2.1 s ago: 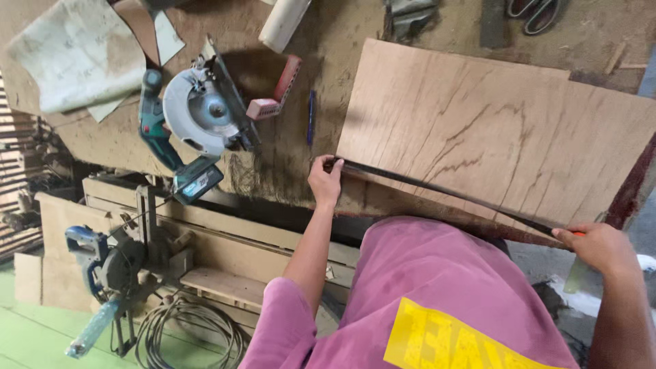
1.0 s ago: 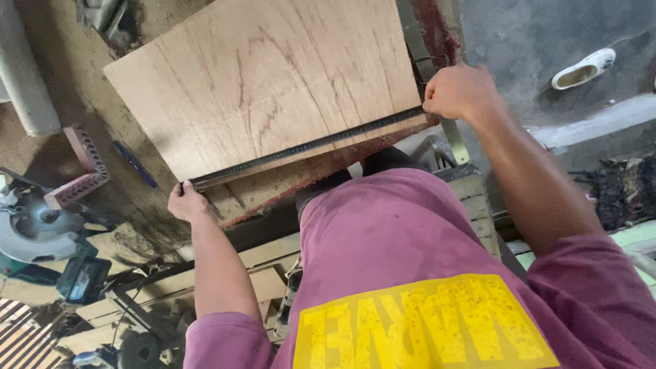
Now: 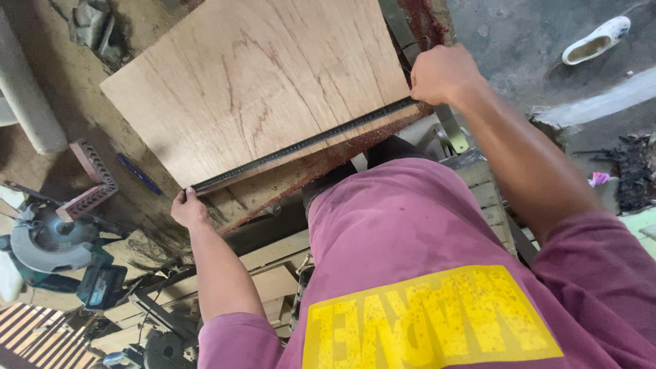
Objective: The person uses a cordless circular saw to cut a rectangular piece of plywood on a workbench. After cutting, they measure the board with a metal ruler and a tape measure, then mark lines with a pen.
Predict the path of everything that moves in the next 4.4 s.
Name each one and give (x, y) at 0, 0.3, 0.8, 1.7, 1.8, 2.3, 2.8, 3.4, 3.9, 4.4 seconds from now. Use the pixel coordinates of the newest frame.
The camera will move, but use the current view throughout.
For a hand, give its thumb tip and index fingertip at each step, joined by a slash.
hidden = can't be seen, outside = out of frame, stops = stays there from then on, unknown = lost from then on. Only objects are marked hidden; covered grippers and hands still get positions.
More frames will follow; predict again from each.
orange tape measure: (423, 96) (424, 95) (424, 81) (429, 87) (427, 89) (420, 89) (426, 89) (427, 99) (437, 87) (437, 88)
left hand: (188, 184)/(183, 187) (188, 186)/(186, 189) (189, 182)/(182, 179) (198, 165)/(185, 174) (223, 150)/(217, 154) (374, 144)/(369, 109) (377, 128)/(395, 99) (378, 130)/(395, 110) stops
right hand: (422, 94)/(420, 91) (422, 92)/(419, 87) (417, 77)/(430, 69) (425, 86)/(427, 80) (424, 87)/(427, 81) (418, 87)/(418, 79) (416, 89)/(416, 81) (417, 94)/(424, 97) (423, 99)/(424, 92) (424, 98)/(420, 89)

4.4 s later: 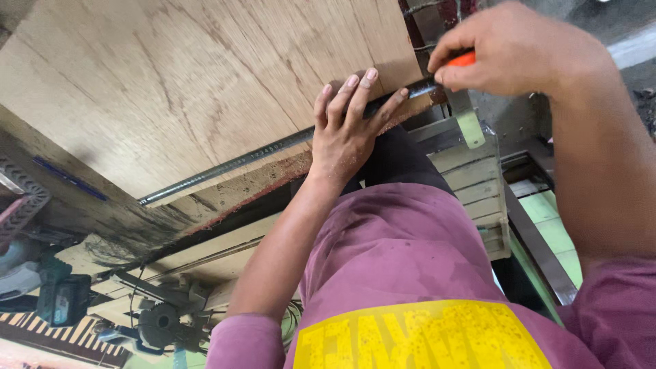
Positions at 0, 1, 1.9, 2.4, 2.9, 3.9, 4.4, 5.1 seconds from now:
orange tape measure: (461, 62) (453, 59) (449, 59) (442, 66) (442, 67) (439, 27) outside (450, 41)
left hand: (371, 110)/(403, 89) (387, 111)/(406, 86) (388, 107)/(410, 88) (374, 108)/(409, 89) (377, 106)/(410, 84) (244, 161)/(191, 147) (176, 178)/(145, 180) (163, 183)/(156, 181)
right hand: (442, 78)/(436, 60) (427, 66)/(429, 67) (422, 62)/(425, 63) (414, 48)/(424, 50) (414, 87)/(425, 67) (421, 45)/(441, 28) outside (447, 32)/(472, 22)

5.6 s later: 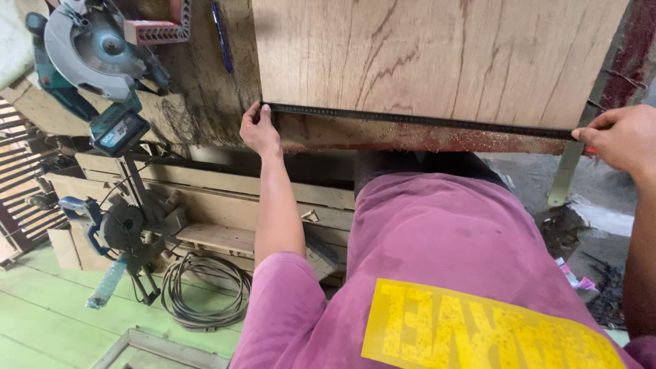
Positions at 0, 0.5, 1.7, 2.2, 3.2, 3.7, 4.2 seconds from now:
orange tape measure: (591, 144) (596, 125) (581, 148) (580, 149) (580, 154) (585, 142) (622, 141)
left hand: (265, 106)/(259, 103) (267, 93)/(259, 90) (303, 109)/(267, 106) (338, 111)/(339, 95) (514, 155)/(547, 146) (524, 144)/(562, 137) (541, 151)/(570, 124)
right hand: (575, 133)/(592, 138) (575, 123)/(583, 125) (574, 150)/(589, 144) (571, 151)/(594, 144) (574, 154)/(586, 150) (565, 146)/(569, 142) (607, 150)/(606, 146)

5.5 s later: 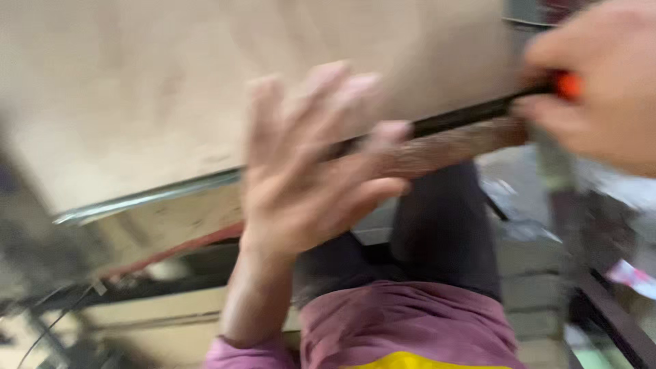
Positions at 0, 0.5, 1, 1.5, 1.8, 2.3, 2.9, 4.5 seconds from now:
orange tape measure: (567, 85) (556, 81) (545, 78) (471, 116) (475, 121) (495, 121) (498, 137) (21, 189)
blue ballpoint pen: hidden (12, 138) (73, 195) (408, 219) (407, 221) (423, 218) (334, 280) outside
long metal ruler: (554, 159) (554, 159) (554, 159) (554, 159) (554, 159) (554, 159) (554, 159) (568, 27)
left hand: (371, 176)/(360, 131) outside (93, 198)/(80, 201) (451, 218)/(427, 223) (448, 222)/(420, 220) (460, 214)/(434, 216) (370, 288)/(356, 263) (25, 182)/(29, 185)

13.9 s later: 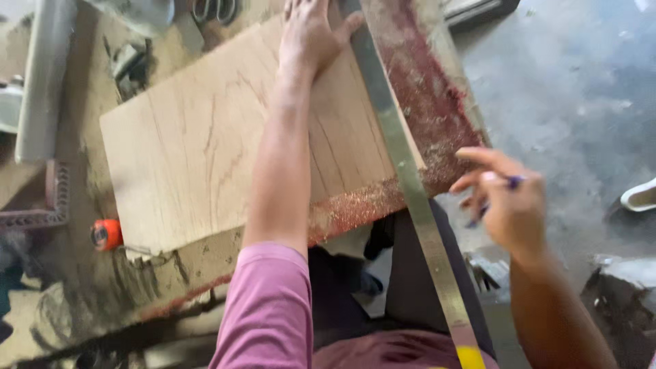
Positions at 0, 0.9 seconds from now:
blue ballpoint pen: (496, 199) (423, 44)
long metal ruler: (410, 184) (411, 168)
right hand: (483, 168)/(461, 157) (397, 38)/(395, 37)

